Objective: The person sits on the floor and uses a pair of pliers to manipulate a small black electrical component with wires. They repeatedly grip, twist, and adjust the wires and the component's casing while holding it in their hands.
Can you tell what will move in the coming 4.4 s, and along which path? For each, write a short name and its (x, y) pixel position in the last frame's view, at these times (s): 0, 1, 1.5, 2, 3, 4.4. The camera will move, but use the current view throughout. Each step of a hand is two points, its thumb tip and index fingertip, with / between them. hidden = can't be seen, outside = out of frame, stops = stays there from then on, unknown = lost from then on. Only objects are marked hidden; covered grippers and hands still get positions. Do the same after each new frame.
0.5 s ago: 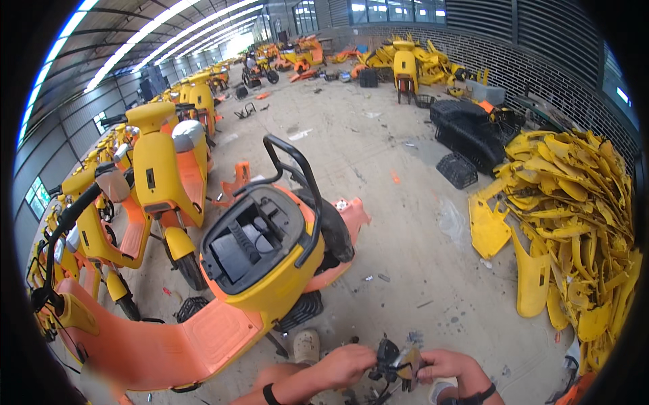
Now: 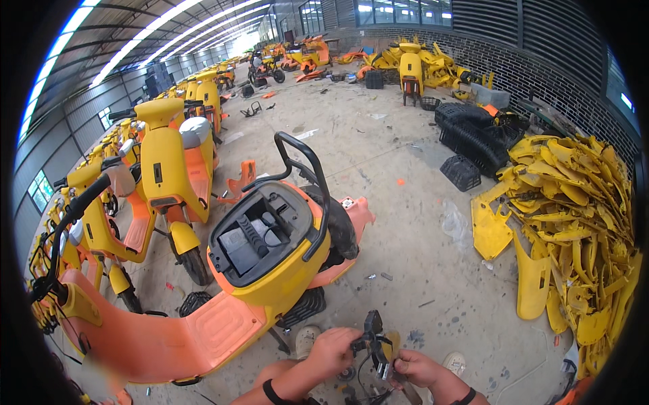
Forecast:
black electrical component with wires: (371, 332) (374, 320) (364, 345) (378, 330) (387, 341) (369, 321)
long-handled metal cutting pliers: (393, 362) (386, 357) (389, 359) (393, 359) (413, 352) (390, 349)
left hand: (350, 349)/(363, 335) (354, 337)/(362, 325) (349, 353)/(360, 349) (358, 340)/(368, 334) (372, 353)/(381, 348) (352, 338)/(366, 327)
right hand: (402, 362)/(386, 369) (392, 352)/(380, 360) (394, 365)/(390, 369) (396, 357)/(390, 365) (413, 359)/(409, 362) (394, 353)/(385, 357)

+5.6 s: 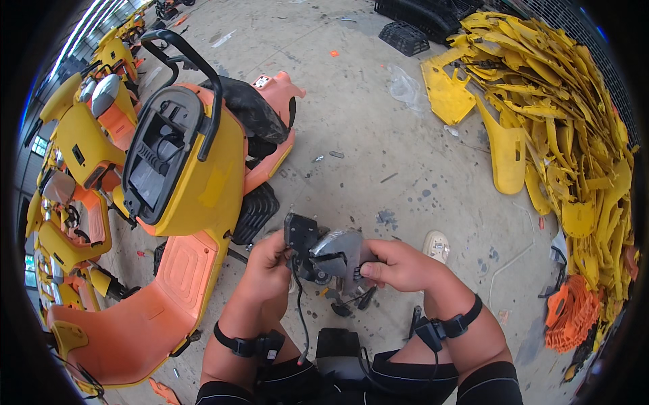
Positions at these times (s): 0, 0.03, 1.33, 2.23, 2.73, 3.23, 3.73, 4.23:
black electrical component with wires: (302, 242) (302, 241) (305, 236) (316, 248) (301, 220) (298, 222) (305, 214) (313, 210)
long-handled metal cutting pliers: (346, 259) (345, 258) (346, 261) (357, 263) (324, 279) (338, 260) (342, 254) (344, 263)
left hand: (293, 258)/(314, 236) (291, 258)/(313, 235) (292, 262)/(309, 237) (299, 270)/(302, 267) (276, 244)/(287, 225) (280, 250)/(292, 238) (292, 242)/(297, 224) (313, 237)/(310, 219)
right hand: (359, 268)/(355, 263) (359, 269)/(353, 263) (355, 273)/(352, 272) (362, 272)/(360, 270) (335, 267)/(321, 285) (338, 257)/(338, 274) (348, 250)/(344, 268) (348, 243)/(345, 267)

